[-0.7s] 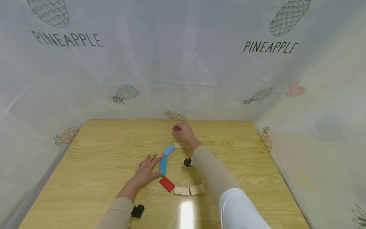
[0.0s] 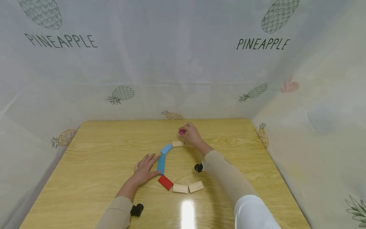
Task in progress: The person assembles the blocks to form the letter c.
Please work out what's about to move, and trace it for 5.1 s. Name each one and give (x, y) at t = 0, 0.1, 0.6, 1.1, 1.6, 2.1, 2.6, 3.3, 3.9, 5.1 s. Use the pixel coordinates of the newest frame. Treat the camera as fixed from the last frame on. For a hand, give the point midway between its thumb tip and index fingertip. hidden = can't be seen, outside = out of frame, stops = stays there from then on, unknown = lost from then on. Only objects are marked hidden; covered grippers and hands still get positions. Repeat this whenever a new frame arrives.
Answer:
small magenta block: (182, 132) (184, 133) (188, 139) (193, 146) (198, 154) (202, 166) (205, 174) (207, 179) stops
right hand: (180, 133) (182, 135) (186, 141) (192, 148) (198, 157) (201, 169) (203, 176) (205, 182) (206, 185) (206, 185)

